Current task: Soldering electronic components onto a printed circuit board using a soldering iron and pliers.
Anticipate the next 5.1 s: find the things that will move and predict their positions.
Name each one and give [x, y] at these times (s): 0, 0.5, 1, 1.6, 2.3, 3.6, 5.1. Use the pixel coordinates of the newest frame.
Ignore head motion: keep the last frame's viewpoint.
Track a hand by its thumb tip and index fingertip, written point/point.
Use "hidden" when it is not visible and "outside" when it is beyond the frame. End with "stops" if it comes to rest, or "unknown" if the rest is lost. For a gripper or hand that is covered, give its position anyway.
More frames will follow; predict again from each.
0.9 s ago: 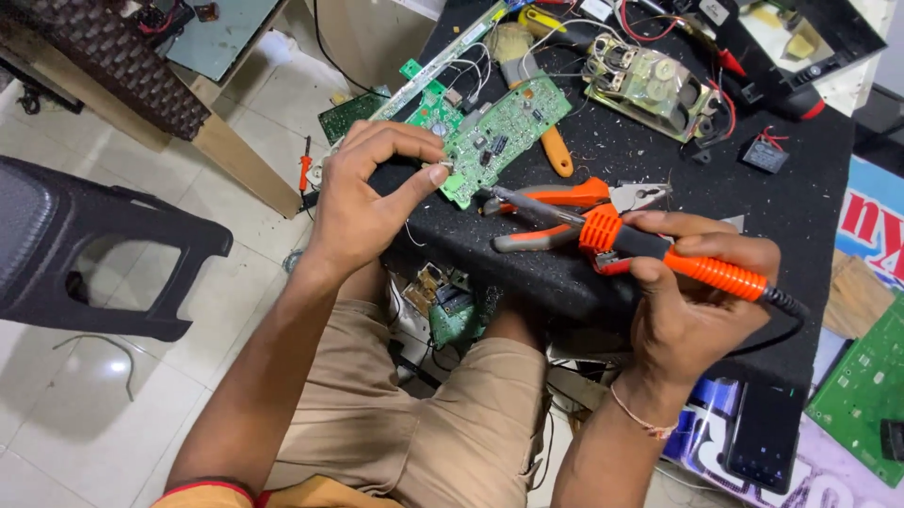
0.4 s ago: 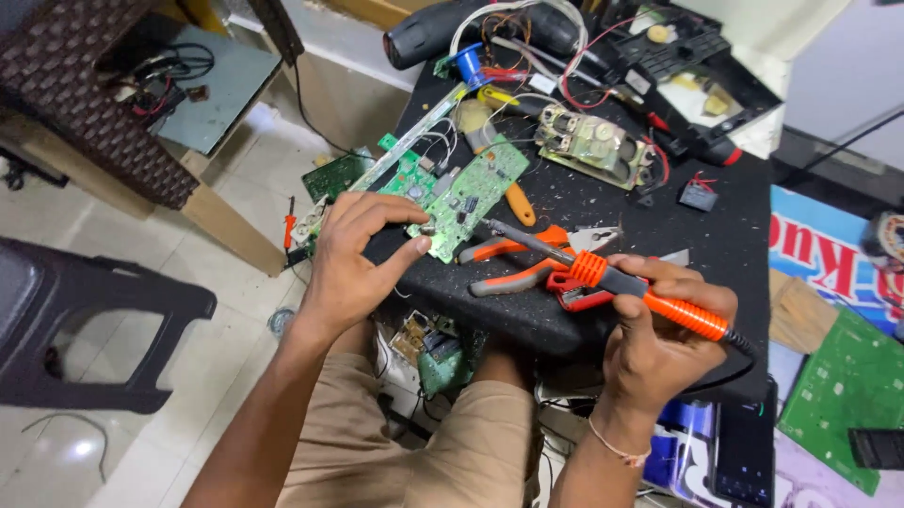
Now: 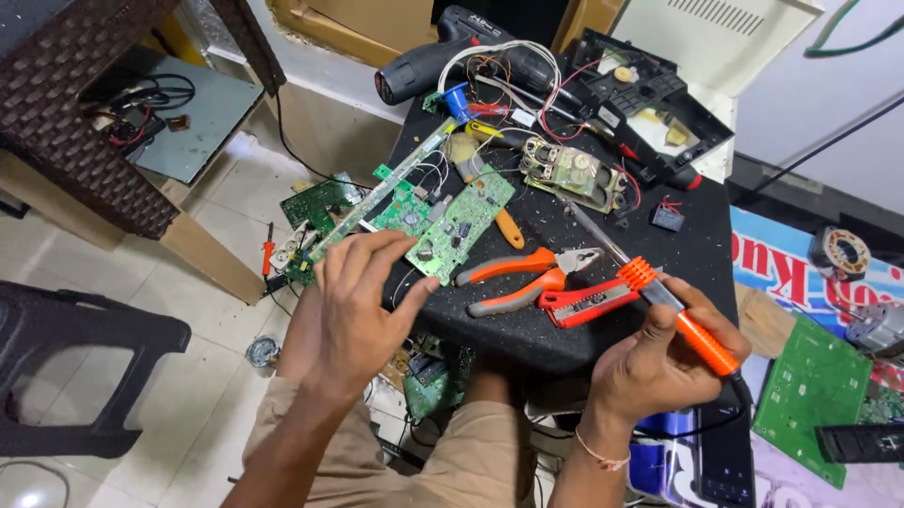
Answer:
orange soldering iron: [653, 288] [664, 291] [665, 294] [675, 291] [875, 188] [773, 154] [763, 146]
long green circuit board: [460, 224] [469, 211] [464, 199] [473, 191] [470, 195] [484, 188] [484, 188]
left hand: [439, 280]/[415, 240] [446, 268]/[438, 248] [451, 242]/[446, 217] [455, 251]/[449, 212] [447, 253]/[435, 205] [623, 181]/[633, 159] [664, 419]/[671, 412]
right hand: [666, 306]/[699, 315] [676, 308]/[705, 321] [674, 314]/[709, 326] [693, 319]/[709, 320] [894, 197]/outside [757, 154]/[781, 147] [767, 160]/[776, 153]

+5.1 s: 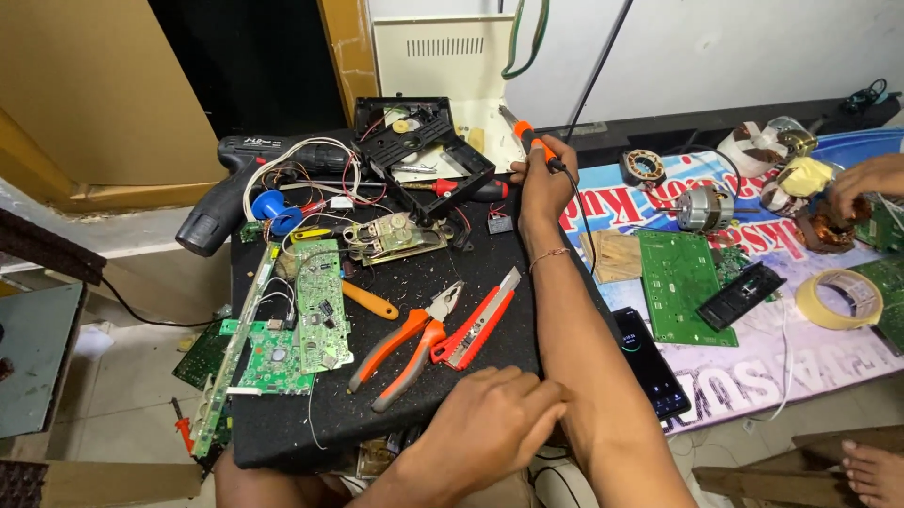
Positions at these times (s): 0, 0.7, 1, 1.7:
left hand: [561, 409]/[564, 399] [530, 389]/[534, 384] stops
right hand: [537, 147]/[542, 138] [536, 148]/[540, 145] [536, 153]/[538, 144] [541, 143]/[528, 151]

